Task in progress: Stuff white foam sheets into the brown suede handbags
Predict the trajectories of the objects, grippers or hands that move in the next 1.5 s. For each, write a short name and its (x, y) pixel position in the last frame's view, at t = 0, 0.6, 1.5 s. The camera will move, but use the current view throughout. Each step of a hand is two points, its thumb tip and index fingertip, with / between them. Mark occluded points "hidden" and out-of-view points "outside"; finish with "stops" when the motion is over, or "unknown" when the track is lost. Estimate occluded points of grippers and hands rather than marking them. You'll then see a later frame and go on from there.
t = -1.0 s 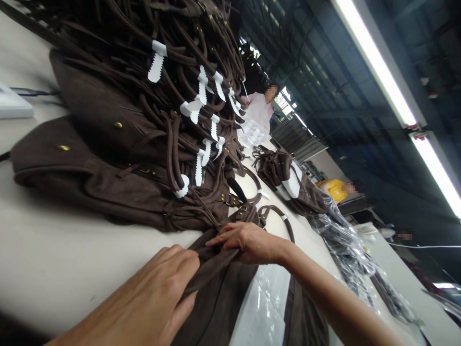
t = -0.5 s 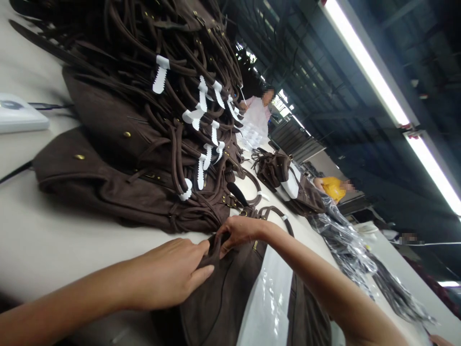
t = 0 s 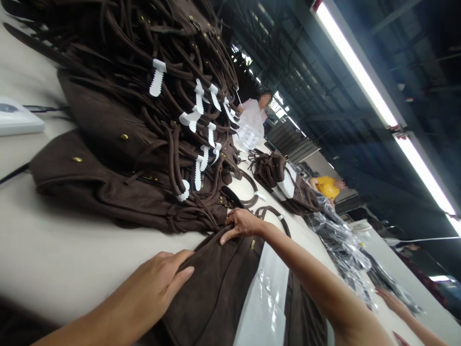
brown suede handbag with white foam band: (245, 288) (242, 276) (237, 300)
left hand: (188, 264)/(193, 263) (188, 269)/(189, 275) (182, 271)/(186, 266)
right hand: (220, 245)/(233, 233) (237, 239)/(241, 235) (230, 210)/(224, 199)

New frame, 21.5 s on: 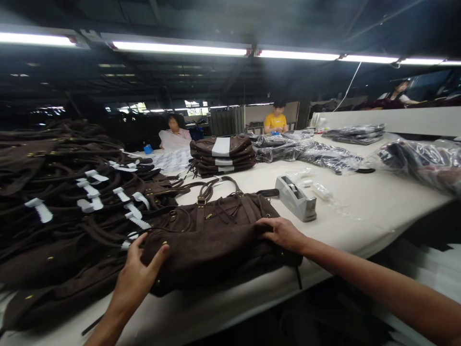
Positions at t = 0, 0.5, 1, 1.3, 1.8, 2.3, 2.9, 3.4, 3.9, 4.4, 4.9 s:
brown suede handbag: (215, 245) (220, 244) (222, 248) (220, 247) (222, 244) (225, 234) (223, 229) (220, 241) (225, 239) (213, 245) (202, 244)
left hand: (166, 245)/(147, 236) (174, 241)/(158, 227) (178, 258)/(167, 237) (194, 258)/(183, 227) (196, 256)/(204, 252) (195, 256)/(213, 244) (184, 263)/(209, 240) (166, 266)/(193, 253) unknown
right hand: (261, 236)/(255, 227) (252, 245)/(248, 245) (246, 239)/(246, 244) (249, 250)/(250, 257) (270, 260)/(267, 233) (281, 238)/(264, 235) (282, 236)/(264, 228) (285, 259)/(270, 247) (285, 268)/(273, 256) (291, 283)/(277, 260) (269, 269)/(258, 249)

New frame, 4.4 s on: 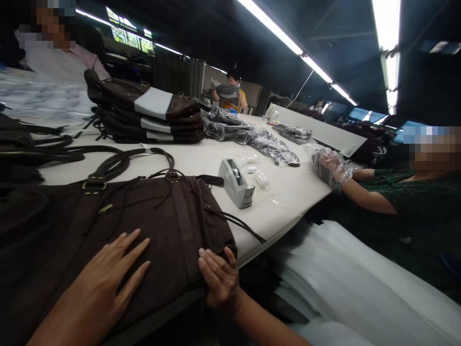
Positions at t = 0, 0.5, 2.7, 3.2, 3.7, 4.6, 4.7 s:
brown suede handbag: (119, 245) (77, 255) (75, 265) (63, 271) (101, 247) (101, 251) (105, 253)
left hand: (149, 272)/(155, 241) (185, 239)/(175, 219) (191, 215)/(189, 214) (190, 215)/(189, 215) (192, 221)/(187, 220) unknown
right hand: (214, 282)/(201, 263) (188, 277)/(175, 257) unknown

